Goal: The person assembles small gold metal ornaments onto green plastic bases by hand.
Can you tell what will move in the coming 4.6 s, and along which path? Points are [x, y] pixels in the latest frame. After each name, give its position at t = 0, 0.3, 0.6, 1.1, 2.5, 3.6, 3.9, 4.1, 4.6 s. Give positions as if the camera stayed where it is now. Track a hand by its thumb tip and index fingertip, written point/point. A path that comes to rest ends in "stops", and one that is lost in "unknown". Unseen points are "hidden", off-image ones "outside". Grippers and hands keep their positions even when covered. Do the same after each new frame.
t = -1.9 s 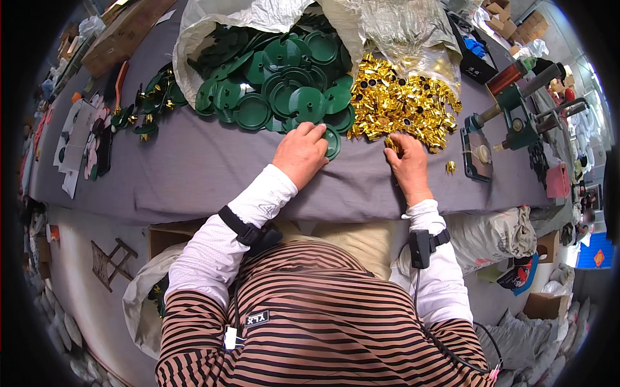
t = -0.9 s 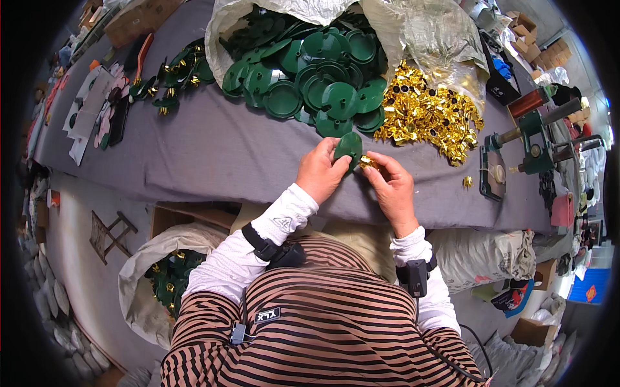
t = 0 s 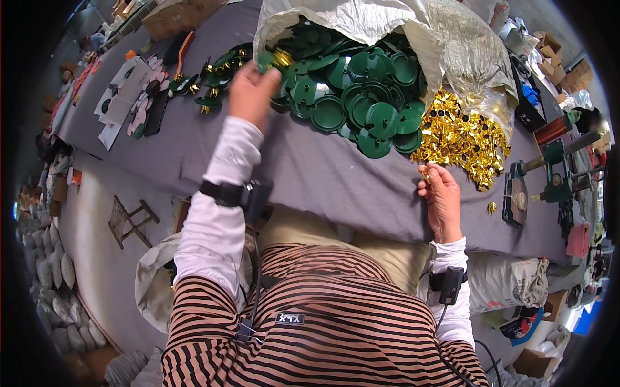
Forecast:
green plastic disc: [327, 113] [332, 114] [336, 114] [388, 185] [229, 51] hidden hidden hidden hidden
small gold ornament: [426, 177] [421, 177] [429, 182] [405, 184] [242, 46] hidden hidden hidden hidden
green plastic disc: hidden hidden hidden hidden hidden [339, 140] [337, 140] [352, 150] [384, 173]
small gold ornament: hidden hidden hidden hidden hidden [450, 159] [417, 172] [377, 189] [394, 186]
left hand: [282, 78]/[267, 69] [334, 132]/[336, 105] [336, 131]/[338, 96] [382, 170]/[390, 160] [236, 41]/[220, 39] [347, 159]/[349, 126] [347, 156]/[333, 124] [345, 132]/[346, 143] [384, 177]/[385, 172]
right hand: [428, 171]/[424, 165] [420, 184]/[426, 179] [423, 185]/[430, 174] [404, 190]/[409, 173] [419, 160]/[426, 148] [448, 162]/[451, 155] [419, 174]/[419, 162] [380, 189]/[380, 177] [397, 189]/[399, 178]

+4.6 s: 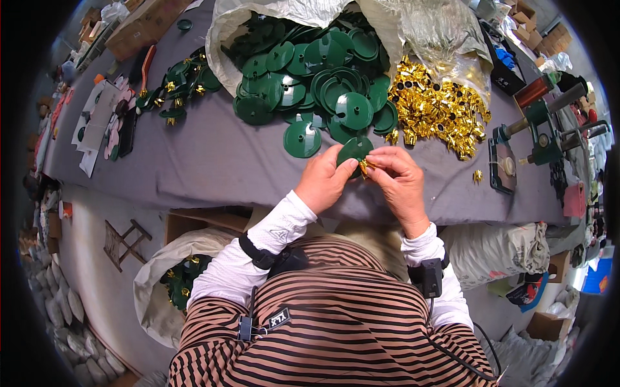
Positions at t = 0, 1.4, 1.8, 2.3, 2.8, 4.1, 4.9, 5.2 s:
green plastic disc: [354, 155] [363, 170] [189, 55] hidden hidden hidden hidden hidden
small gold ornament: [365, 166] [369, 179] [198, 46] hidden hidden hidden hidden hidden
green plastic disc: [254, 109] [254, 109] [254, 109] [254, 110] [249, 122] [389, 159] [303, 133] hidden
small gold ornament: hidden hidden hidden [438, 101] [443, 119] [410, 160] [320, 133] hidden
left hand: [354, 159]/[355, 154] [359, 186]/[358, 173] [200, 52]/[187, 51] [271, 120]/[253, 93] [253, 121]/[239, 107] [388, 167]/[386, 156] [302, 140]/[298, 130] [234, 73]/[222, 65]
right hand: [370, 169]/[369, 158] [373, 181]/[371, 170] [412, 110]/[416, 88] [436, 104]/[439, 101] [450, 112]/[446, 113] [404, 167]/[410, 157] [388, 161]/[385, 151] [409, 154]/[401, 143]

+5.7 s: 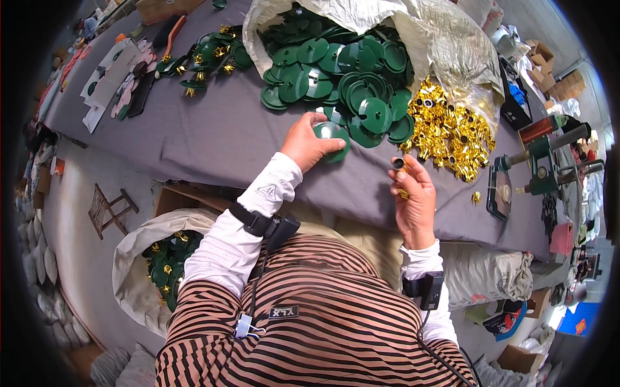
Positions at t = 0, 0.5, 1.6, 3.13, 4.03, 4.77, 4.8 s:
green plastic disc: [331, 141] [370, 165] hidden hidden hidden hidden hidden
small gold ornament: [398, 164] [379, 176] hidden hidden hidden hidden hidden
green plastic disc: [275, 97] [275, 97] [281, 97] [295, 66] hidden hidden hidden
small gold ornament: hidden hidden [401, 178] [306, 65] hidden hidden hidden
green plastic disc: [374, 115] [374, 115] [374, 115] [374, 115] [378, 132] [374, 161] [366, 156]
small gold ornament: hidden hidden hidden [390, 182] [402, 160] [374, 172] [372, 169]
left hand: [340, 144]/[324, 118] [366, 179]/[368, 161] [279, 108]/[277, 101] [291, 73]/[293, 71] [375, 140]/[367, 132] [364, 170]/[366, 161] [356, 161]/[355, 153]
right hand: [399, 173]/[403, 157] [378, 183]/[386, 170] [412, 166]/[399, 162] [388, 171]/[382, 168] [399, 168]/[407, 154] [390, 171]/[387, 165] [390, 170]/[389, 162]

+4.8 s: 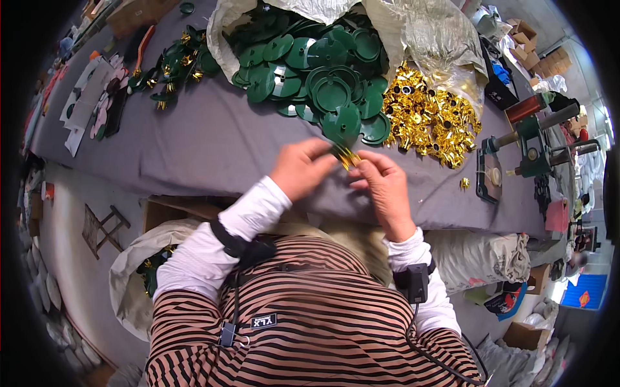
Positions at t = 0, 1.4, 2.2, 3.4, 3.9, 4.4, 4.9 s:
green plastic disc: [341, 123] [349, 114] [366, 137] hidden [213, 116] stops
small gold ornament: hidden [434, 136] [382, 145] hidden [209, 109] stops
green plastic disc: hidden hidden [342, 114] [345, 114] [350, 131] [357, 147] hidden
small gold ornament: hidden hidden hidden [405, 149] [377, 146] [367, 154] hidden
left hand: [331, 154]/[330, 145] [350, 120]/[352, 117] [365, 148]/[365, 142] [337, 120]/[338, 98] [352, 140]/[347, 130] [354, 165]/[354, 151] [259, 69]/[249, 62]
right hand: [368, 159]/[367, 151] [438, 125]/[436, 122] [381, 152]/[384, 141] [419, 145]/[406, 139] [375, 153]/[381, 139] [362, 157]/[368, 145] [399, 150]/[392, 141]

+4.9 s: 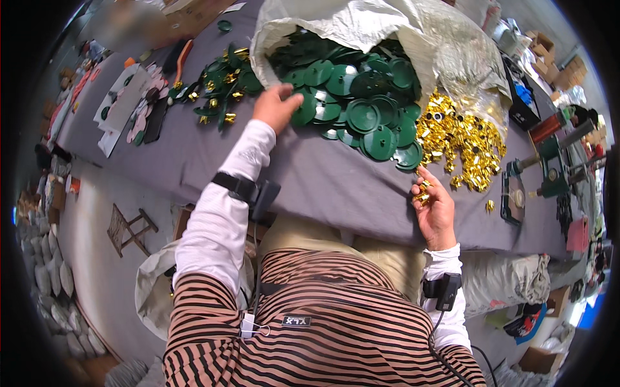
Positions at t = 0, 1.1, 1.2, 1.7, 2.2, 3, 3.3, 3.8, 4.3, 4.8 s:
green plastic disc: [301, 108] [404, 181] [404, 184] [400, 181] [260, 56] hidden hidden hidden hidden hidden
small gold ornament: [424, 186] [412, 189] [411, 190] [343, 114] [267, 48] hidden hidden hidden hidden hidden
green plastic disc: hidden hidden hidden hidden hidden [386, 159] [403, 178] [320, 104] hidden hidden
small gold ornament: hidden hidden hidden hidden [427, 182] [404, 181] [408, 183] [333, 106] hidden hidden
green plastic disc: hidden [379, 142] [379, 142] [379, 142] [379, 142] [379, 142] [379, 142] [379, 142] [382, 142] [377, 156]
small gold ornament: hidden hidden hidden hidden hidden hidden hidden hidden [451, 172] [439, 167]
left hand: [302, 96]/[291, 88] [400, 196]/[399, 184] [400, 197]/[398, 185] [394, 200]/[397, 186] [292, 77]/[282, 68] [381, 165]/[381, 157] [391, 195]/[395, 180] [316, 113]/[315, 107] [380, 149]/[379, 126] [374, 163]/[369, 142]
right hand: [431, 177]/[424, 168] [410, 194]/[416, 186] [411, 196]/[416, 188] [410, 189]/[408, 187] [438, 173]/[432, 167] [402, 186]/[410, 172] [405, 189]/[411, 180] [435, 172]/[444, 166] [441, 168]/[448, 161] [434, 172]/[442, 164]

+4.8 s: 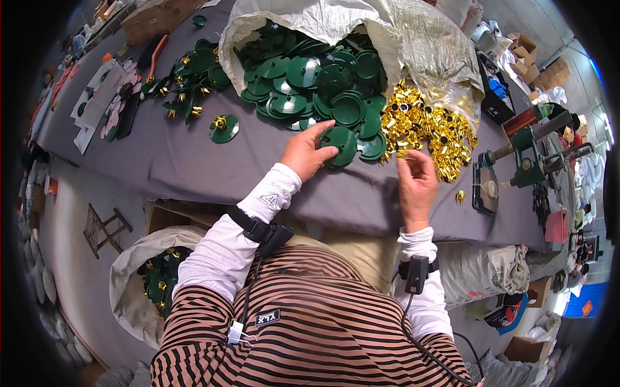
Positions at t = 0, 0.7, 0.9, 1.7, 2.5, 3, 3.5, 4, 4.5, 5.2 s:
green plastic disc: [338, 146] [341, 154] [343, 153] [347, 159] [149, 56] hidden hidden hidden hidden hidden
small gold ornament: [402, 155] [355, 159] [359, 164] [353, 166] [150, 52] hidden hidden hidden hidden hidden
green plastic disc: hidden hidden hidden hidden [297, 109] [343, 150] [339, 164] hidden hidden hidden
small gold ornament: hidden hidden hidden hidden [403, 173] [354, 160] [342, 175] hidden hidden hidden
green plastic disc: hidden hidden hidden hidden [282, 121] [282, 121] [282, 121] [286, 124] [317, 131] [361, 171]
small gold ornament: hidden hidden hidden hidden hidden hidden hidden [399, 144] [401, 141] [365, 187]
left hand: [336, 154]/[331, 133] [336, 159]/[334, 145] [334, 153]/[330, 146] [343, 170]/[337, 164] [298, 108]/[281, 91] [340, 153]/[338, 147] [329, 169]/[327, 161] [283, 120]/[277, 100] [315, 129]/[319, 125] [353, 181]/[363, 165]
right hand: [398, 161]/[407, 153] [357, 164]/[361, 156] [359, 169]/[365, 160] [357, 171]/[361, 163] [403, 176]/[407, 166] [356, 166]/[360, 153] [354, 172]/[352, 165] [399, 149]/[400, 139] [396, 148]/[403, 139] [367, 177]/[366, 173]

